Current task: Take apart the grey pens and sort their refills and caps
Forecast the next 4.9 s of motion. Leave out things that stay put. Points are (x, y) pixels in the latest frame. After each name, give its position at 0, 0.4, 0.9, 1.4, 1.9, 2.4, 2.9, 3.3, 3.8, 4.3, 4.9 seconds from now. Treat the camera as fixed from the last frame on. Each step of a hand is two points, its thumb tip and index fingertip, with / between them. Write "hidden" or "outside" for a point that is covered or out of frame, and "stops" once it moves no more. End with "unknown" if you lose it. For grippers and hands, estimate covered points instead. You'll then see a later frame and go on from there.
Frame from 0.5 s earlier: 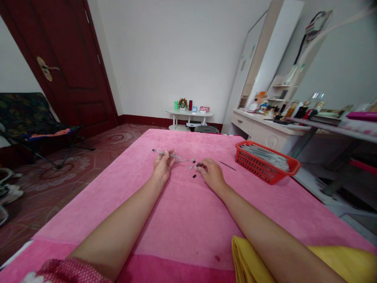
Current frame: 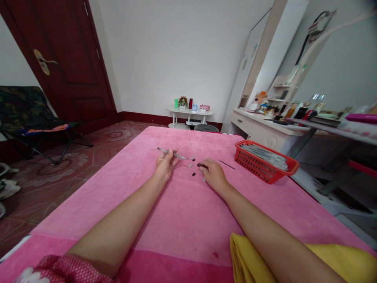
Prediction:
grey pen: (171, 153) (172, 153) (175, 154) (181, 156) (188, 157) (187, 157) (206, 149) (255, 145) hidden hidden hidden
thin black pen refill: (227, 164) (227, 164) (227, 164) (227, 164) (227, 164) (227, 164) (227, 164) (227, 164) (226, 163) (225, 162) (209, 160)
left hand: (173, 150)/(172, 151) (173, 150)/(172, 152) (175, 151)/(175, 152) (181, 152)/(180, 153) (186, 154)/(183, 156) (189, 154)/(183, 155) (196, 160)/(192, 152) (179, 160)/(180, 155) (179, 159)/(179, 152) (178, 158)/(180, 158) (185, 159)/(187, 159)
right hand: (202, 167)/(197, 166) (203, 178)/(205, 176) (201, 165)/(196, 162) (200, 166)/(196, 161) (202, 162)/(198, 162) (204, 161)/(201, 162) (215, 153)/(211, 152) (262, 149)/(264, 148) (223, 160)/(220, 156) (227, 164)/(227, 164) (212, 162)/(210, 162)

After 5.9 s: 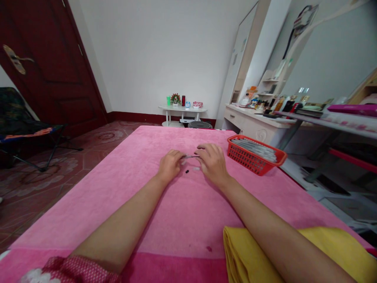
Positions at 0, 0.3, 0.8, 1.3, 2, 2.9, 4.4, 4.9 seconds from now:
grey pen barrel: (176, 158) (168, 148) (177, 153) (176, 154) (180, 154) (180, 160) stops
small black pen end plug: (187, 171) (187, 171) (187, 171) (187, 171) hidden (201, 156) (198, 162) hidden
left hand: (182, 160)/(186, 157) (172, 150)/(173, 147) (176, 149)/(175, 147) (175, 149)/(174, 146) (184, 157)/(185, 154) (187, 162)/(190, 159) stops
right hand: (199, 157)/(195, 154) (190, 171)/(185, 167) (192, 170)/(190, 170) (186, 176)/(183, 175) (197, 161)/(193, 158) (202, 155)/(201, 156) (200, 158)/(200, 166) (197, 161)/(197, 163)

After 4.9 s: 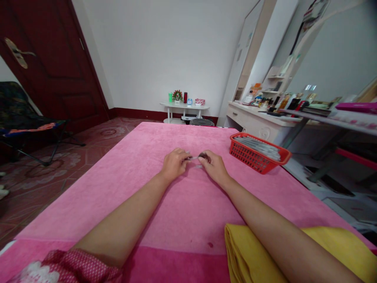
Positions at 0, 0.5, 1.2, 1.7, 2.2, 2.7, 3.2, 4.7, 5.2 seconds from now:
grey pen barrel: (181, 159) (182, 160) (182, 161) (181, 155) (183, 159) (180, 156) (181, 155) (177, 150) (178, 150)
small black pen end plug: hidden hidden hidden (194, 154) (194, 155) (193, 156) (193, 153) (164, 143) (166, 144)
clear pen cap: (199, 167) (199, 167) (199, 167) (199, 167) (199, 167) (199, 167) (199, 167) (197, 164) (200, 159)
left hand: (189, 161)/(192, 158) (188, 162)/(193, 160) (188, 162)/(193, 161) (185, 158)/(188, 155) (186, 161)/(192, 159) (185, 157)/(188, 155) (184, 155)/(187, 153) (179, 147)/(174, 148) (180, 147)/(175, 148)
right hand: (200, 158)/(199, 160) (201, 157)/(202, 167) (199, 156)/(203, 167) (199, 160)/(196, 153) (197, 159)/(199, 169) (196, 160)/(196, 161) (199, 158)/(198, 165) (199, 166)/(193, 158) (199, 156)/(204, 157)

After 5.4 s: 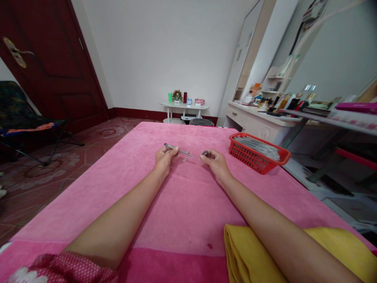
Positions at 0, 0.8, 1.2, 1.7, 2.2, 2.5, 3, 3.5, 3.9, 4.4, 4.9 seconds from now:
grey pen barrel: (178, 150) (178, 150) (177, 150) (177, 151) (177, 151) (177, 150) (177, 150) (181, 152) (187, 154) (188, 155) (190, 154)
small black pen end plug: (166, 144) (165, 144) (164, 144) (164, 144) (164, 144) (164, 144) (164, 144) (167, 145) (168, 148) (170, 150) (177, 146)
left hand: (180, 148)/(175, 149) (180, 147)/(175, 149) (180, 147)/(175, 149) (180, 148)/(175, 149) (180, 148)/(175, 149) (179, 147)/(174, 149) (179, 148)/(174, 149) (182, 149)/(177, 151) (183, 152)/(178, 153) (186, 153)/(179, 153) (190, 152)/(184, 147)
right hand: (200, 156)/(203, 157) (200, 158)/(201, 159) (203, 165)/(202, 157) (204, 166)/(202, 166) (210, 163)/(209, 160) (204, 161)/(201, 158) (201, 162)/(197, 159) (201, 160)/(198, 158) (201, 159)/(198, 158) (203, 158)/(200, 158) (200, 160)/(199, 160)

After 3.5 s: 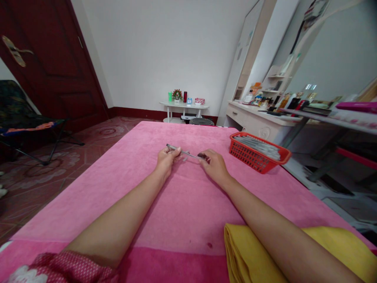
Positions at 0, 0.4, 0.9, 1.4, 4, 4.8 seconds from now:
grey pen barrel: (181, 151) (187, 153) (188, 154) (190, 153) (216, 153) (220, 155)
small black pen end plug: (167, 145) (168, 148) (170, 150) (177, 145) hidden hidden
left hand: (182, 148)/(177, 150) (183, 151)/(179, 152) (187, 153)/(179, 153) (190, 151)/(184, 147) (203, 151)/(201, 141) (211, 177)/(215, 165)
right hand: (201, 160)/(198, 157) (201, 159)/(198, 158) (203, 158)/(200, 158) (200, 159)/(199, 159) (210, 165)/(207, 164) (223, 162)/(224, 159)

